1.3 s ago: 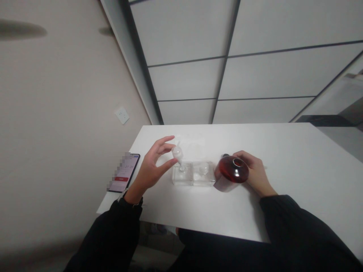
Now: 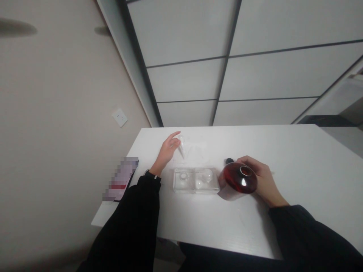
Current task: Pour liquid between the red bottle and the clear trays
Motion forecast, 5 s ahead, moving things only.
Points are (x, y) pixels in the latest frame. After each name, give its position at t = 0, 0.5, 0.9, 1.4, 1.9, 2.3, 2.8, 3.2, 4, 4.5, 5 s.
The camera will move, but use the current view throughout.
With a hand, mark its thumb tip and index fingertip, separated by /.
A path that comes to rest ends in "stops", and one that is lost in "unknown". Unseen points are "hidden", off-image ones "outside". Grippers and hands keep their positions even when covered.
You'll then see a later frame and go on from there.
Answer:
left hand: (182, 140)/(181, 133) (180, 143)/(184, 137) (182, 146)/(183, 138) (181, 146)/(183, 138) (179, 145)/(183, 138) (183, 142)/(186, 136) (201, 196)/(216, 170) (205, 189)/(217, 168) (211, 181)/(209, 174) (212, 192)/(214, 175) (211, 193)/(207, 175)

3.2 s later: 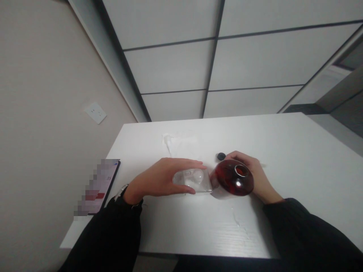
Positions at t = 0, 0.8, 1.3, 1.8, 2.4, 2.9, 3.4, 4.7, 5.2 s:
white pump dispenser head: (197, 176) (199, 177) (198, 179) (199, 180) (198, 179) (198, 180) (198, 180) (195, 164) (196, 163)
left hand: (196, 194)/(209, 169) (202, 183)/(200, 174) (204, 196)/(205, 175) (203, 197)/(198, 177) (203, 196)/(200, 176) (202, 194)/(210, 151) (201, 195)/(208, 148) (199, 178)/(198, 157) (200, 176)/(201, 155)

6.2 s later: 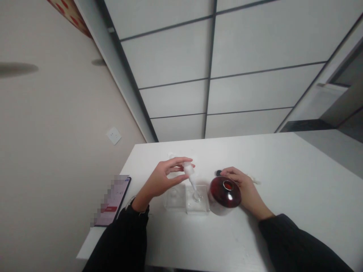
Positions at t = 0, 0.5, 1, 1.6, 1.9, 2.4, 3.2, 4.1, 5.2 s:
white pump dispenser head: (189, 172) (185, 159) (187, 159) (190, 160) stops
clear square bottle: (175, 197) (175, 197) (175, 197) (175, 197) (175, 197) (175, 197) (175, 197) (175, 197) (176, 234)
dark red bottle: (224, 195) (224, 195) (224, 195) (224, 195) (224, 195) (224, 195) (224, 195) (224, 195) (229, 245)
small crumpled white tissue: (255, 181) (255, 181) (255, 181) (255, 181) (255, 181) (255, 181) (251, 176) (272, 198) (272, 198)
left hand: (189, 176)/(192, 161) (187, 156)/(189, 150) (185, 159)/(190, 153) (158, 219)/(173, 201) unknown
right hand: (223, 178)/(223, 186) (221, 178)/(223, 186) (222, 180)/(220, 186) (273, 200)/(259, 198) unknown

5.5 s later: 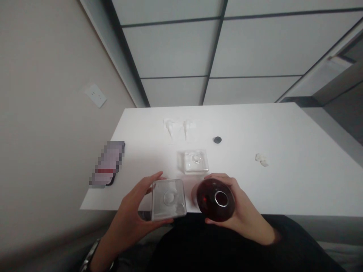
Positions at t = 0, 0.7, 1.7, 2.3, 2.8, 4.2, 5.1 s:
clear square bottle: (168, 199) (176, 197) (178, 199) (181, 200) stops
left hand: (170, 215)/(161, 176) (184, 215)/(191, 168) (191, 217)/(204, 168) (196, 220)/(205, 169) (193, 218)/(203, 170) (200, 224)/(200, 178) (200, 226)/(204, 176)
right hand: (203, 224)/(209, 180) (200, 219)/(202, 180) stops

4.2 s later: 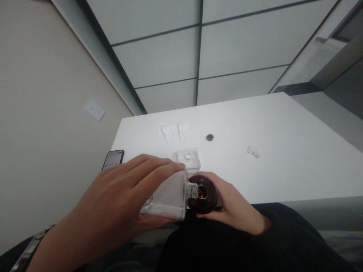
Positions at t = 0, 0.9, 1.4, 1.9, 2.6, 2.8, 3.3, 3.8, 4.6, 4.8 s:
clear square bottle: (167, 194) (167, 195) (168, 195) (169, 194) (169, 194) (169, 194) (171, 196) (173, 196) (176, 198) (176, 198)
left hand: (180, 212)/(180, 173) (180, 213)/(183, 171) (182, 216)/(185, 172) (182, 215)/(186, 172) (181, 214)/(187, 171) (181, 214)/(186, 173) (184, 216)/(188, 175) (186, 219)/(190, 174) (183, 215)/(197, 174) (182, 215)/(198, 175)

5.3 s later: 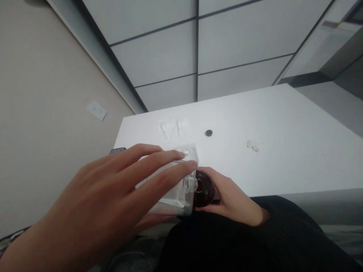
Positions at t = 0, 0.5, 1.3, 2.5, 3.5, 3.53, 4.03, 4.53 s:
clear square bottle: (171, 188) (172, 190) (180, 193) (200, 190) (183, 176) (181, 174) (155, 186) (140, 187)
dark red bottle: (203, 188) (203, 188) (205, 190) (211, 193) (204, 191) (204, 190) (205, 188) (199, 184)
left hand: (175, 200)/(192, 166) (177, 203)/(196, 168) (169, 195)/(204, 174) (194, 194)/(227, 179) (183, 188)/(213, 145) (180, 186)/(210, 141) (150, 213)/(143, 167) (126, 209)/(136, 168)

